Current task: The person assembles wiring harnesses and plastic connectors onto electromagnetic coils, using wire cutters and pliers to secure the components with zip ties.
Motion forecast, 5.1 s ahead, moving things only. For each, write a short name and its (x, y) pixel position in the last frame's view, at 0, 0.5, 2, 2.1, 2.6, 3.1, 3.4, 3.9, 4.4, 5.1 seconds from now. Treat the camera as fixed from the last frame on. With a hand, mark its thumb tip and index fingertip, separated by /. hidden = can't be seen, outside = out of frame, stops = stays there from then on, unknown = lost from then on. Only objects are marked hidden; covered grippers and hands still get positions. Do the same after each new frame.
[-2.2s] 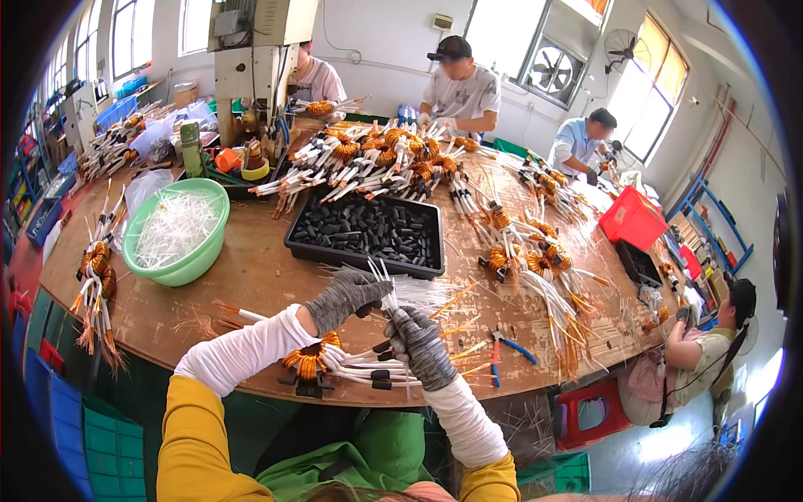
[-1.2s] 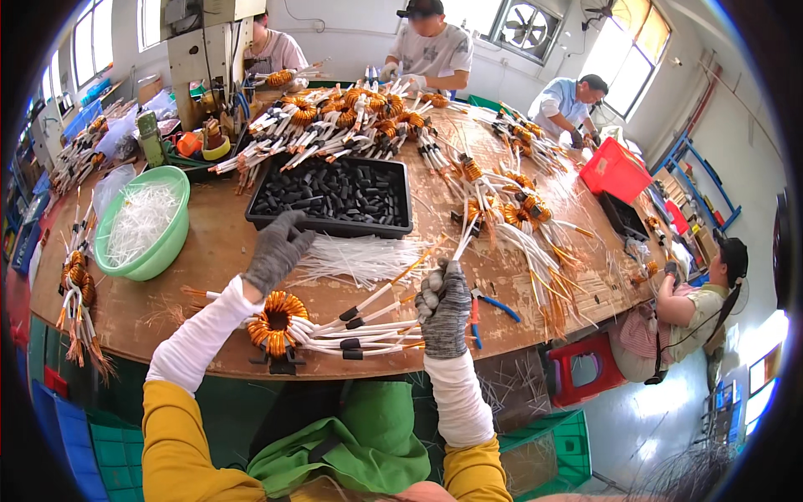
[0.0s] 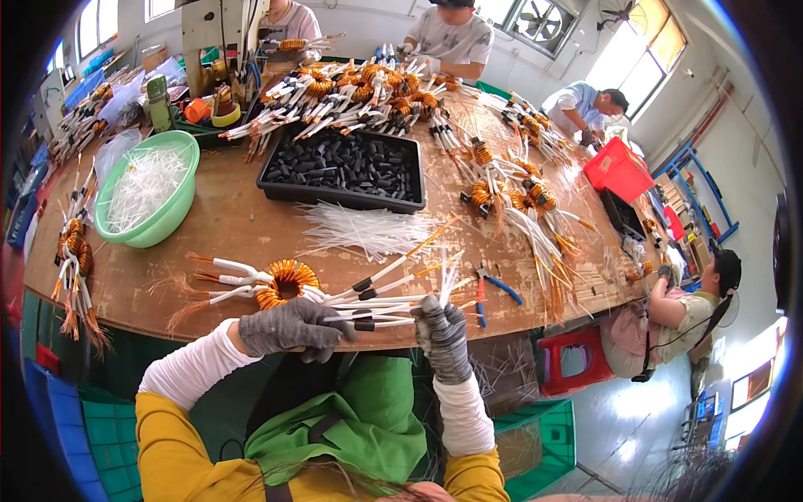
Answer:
small bunch of white zip ties: (448, 280) (397, 326) (385, 330) (385, 328) (387, 327) (384, 339) (387, 337) (375, 353) (385, 344) (424, 337)
white zip tie: hidden (317, 306) hidden (329, 315) (323, 319) (327, 326) (330, 330) (334, 337) (338, 353) (338, 353)
left hand: (344, 341)/(348, 347) (334, 324)/(342, 317) (359, 304)/(361, 299) (354, 318)/(360, 312) (349, 315)/(355, 304) (356, 340)/(363, 329) (355, 347)/(364, 335) (354, 332)/(351, 315) (361, 329)/(365, 316) (363, 280)/(361, 274)
right hand: (430, 300)/(417, 311) (384, 340)/(361, 343) (361, 337)/(362, 342) (363, 338)/(361, 343) (367, 338)/(360, 340) (358, 343)/(360, 349) (355, 356)/(359, 367) (351, 370)/(355, 378) (368, 355)/(355, 370) (403, 341)/(384, 341)

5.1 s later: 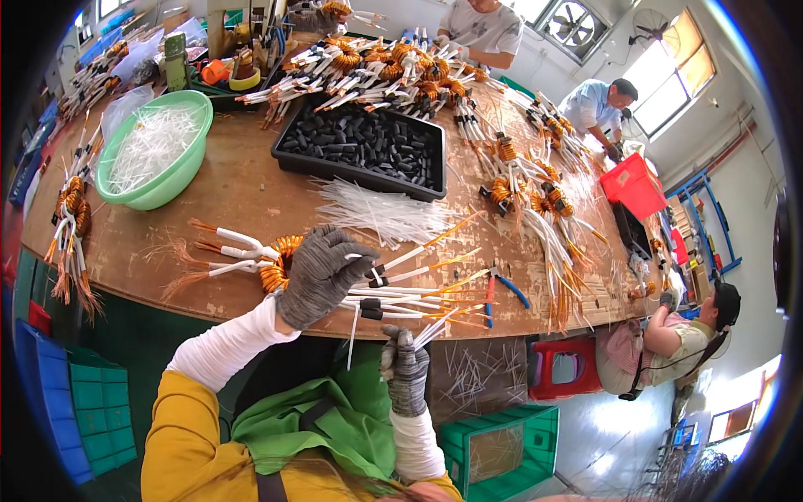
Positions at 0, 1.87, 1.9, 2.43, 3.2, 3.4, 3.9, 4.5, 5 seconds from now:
small bunch of white zip ties: (429, 331) (409, 326) (409, 326) (409, 339) (406, 338) (400, 331) (388, 337) (399, 350) (424, 324)
white zip tie: (359, 256) (368, 380) (368, 380) (382, 318) (377, 341) (377, 334) (375, 320) (372, 353) (378, 344)
left hand: (377, 268)/(375, 261) (381, 327)/(389, 321) (382, 328)/(390, 321) (376, 347)/(386, 335) (375, 323)/(384, 300) (374, 323)/(384, 303) (378, 330)/(381, 318) (380, 333)/(386, 321) (367, 319)/(386, 300)
right hand: (408, 333)/(387, 331) (392, 334)/(380, 338) (392, 334)/(380, 337) (379, 343)/(379, 352) (386, 347)/(373, 346) (380, 336)/(371, 345) (364, 339)/(364, 350) (420, 339)/(419, 324) (417, 338)/(423, 327)

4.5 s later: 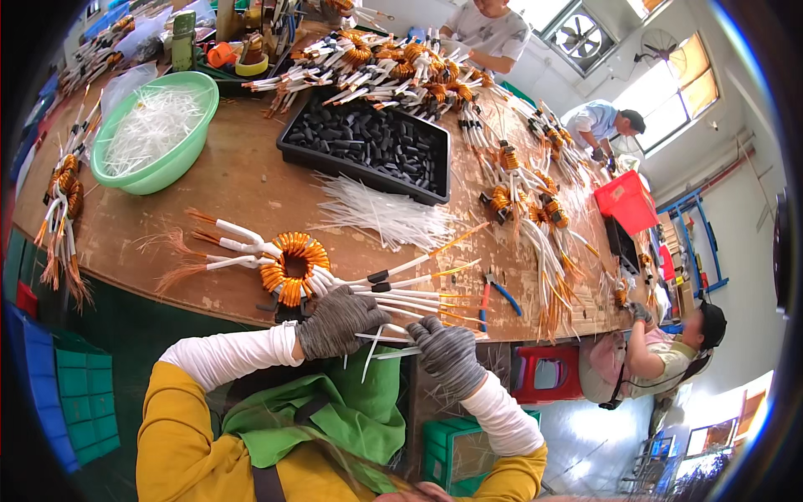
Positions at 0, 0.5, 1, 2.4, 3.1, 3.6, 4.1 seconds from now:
small bunch of white zip ties: (397, 351) (422, 327) (416, 267) (391, 290) (487, 389) (503, 378) (518, 339)
white zip tie: hidden hidden (396, 236) (351, 249) (333, 243) stops
left hand: (379, 334)/(387, 322) (370, 320)/(391, 303) (396, 259)/(402, 246) (355, 240)/(358, 247) (334, 238)/(339, 241) (333, 240)/(337, 241) (339, 248)/(344, 250)
right hand: (418, 342)/(418, 326) (414, 340)/(420, 329) (402, 274)/(392, 274) (380, 303)/(376, 316) (482, 396)/(472, 389) (494, 386)/(484, 377) (510, 353)/(494, 345)

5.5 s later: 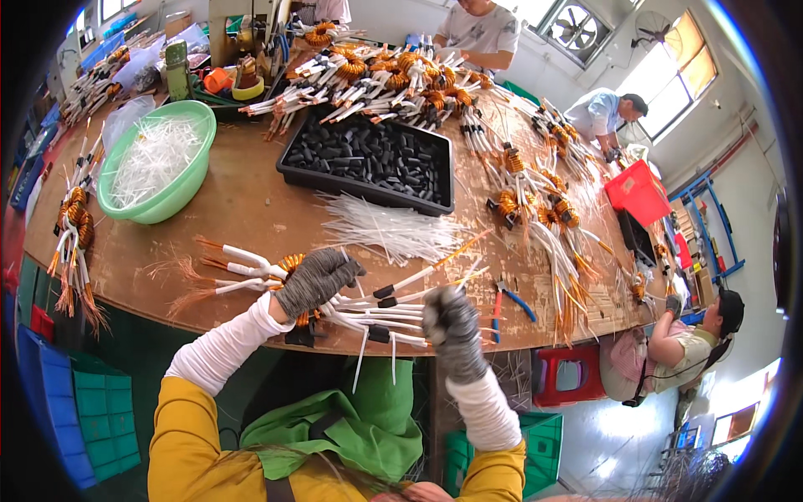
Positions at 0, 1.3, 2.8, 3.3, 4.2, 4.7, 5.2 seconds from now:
small bunch of white zip ties: (467, 279) (403, 307) (401, 315) (395, 331) (395, 336) (431, 301) (399, 284)
white zip tie: (354, 274) (361, 286) (378, 316) (366, 326) (373, 319) (378, 322) (381, 322)
left hand: (359, 269)/(363, 274) (361, 288)/(369, 283) (373, 320)/(381, 309) (370, 315)/(374, 298) (370, 310)/(367, 301) stops
right hand: (457, 287)/(435, 297) (386, 320)/(382, 328) (380, 330)/(374, 329) (375, 348)/(380, 356) (380, 342)/(375, 342) (401, 313)/(392, 323) (389, 312)/(380, 319)

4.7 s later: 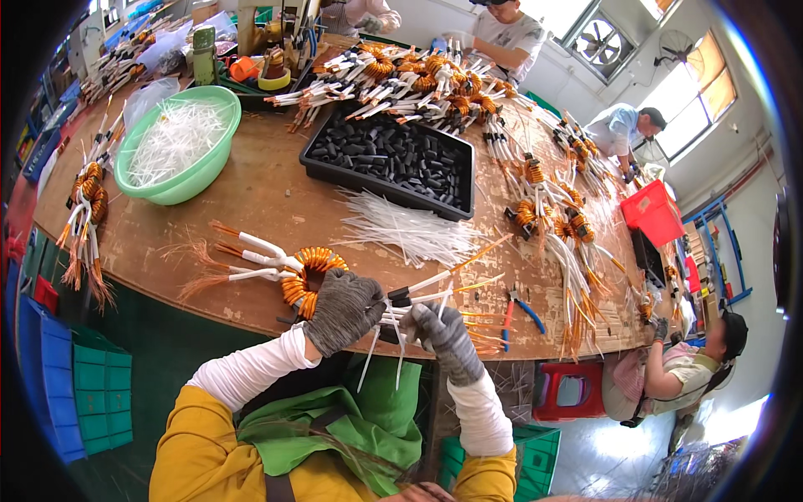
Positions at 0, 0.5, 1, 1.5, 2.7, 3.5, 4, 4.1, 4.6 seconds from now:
small bunch of white zip ties: (444, 301) (413, 282) (420, 286) (404, 303) hidden hidden hidden hidden hidden
white zip tie: (389, 319) (392, 319) (387, 326) (388, 315) (380, 323) (379, 320) (381, 346) (381, 346) (384, 354)
left hand: (386, 306)/(379, 300) (385, 308)/(379, 302) (386, 309)/(381, 301) (384, 311)/(386, 299) (406, 219)/(397, 219) (403, 296)/(412, 293) (407, 294)/(412, 286) (407, 294)/(412, 285) (412, 305)/(420, 297)
right hand: (414, 312)/(404, 321) (401, 309)/(391, 316) (403, 309)/(396, 315) (389, 317)/(388, 327) (438, 305)/(438, 298) (423, 308)/(416, 320) (423, 311)/(415, 323) (422, 312)/(416, 323) (421, 318)/(413, 320)

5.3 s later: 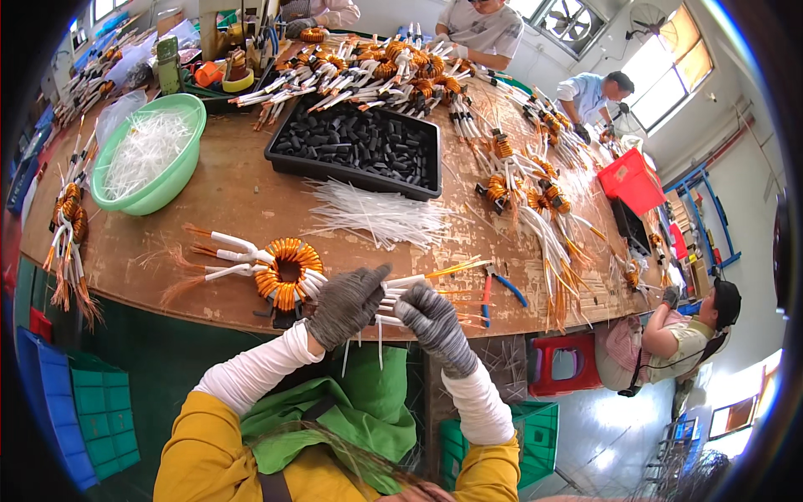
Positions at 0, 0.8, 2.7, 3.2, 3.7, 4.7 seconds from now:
white zip tie: (360, 336) hidden (339, 335) hidden hidden hidden
left hand: (381, 294)/(391, 271) (382, 312)/(384, 296) (387, 445)/(396, 443) (400, 385)/(398, 389) (381, 373)/(380, 373) (382, 387)/(385, 386)
right hand: (399, 304)/(395, 304) (371, 298)/(377, 288) (472, 423)/(468, 423) (489, 396)/(483, 394) (493, 434)/(481, 431) (491, 429)/(480, 424)

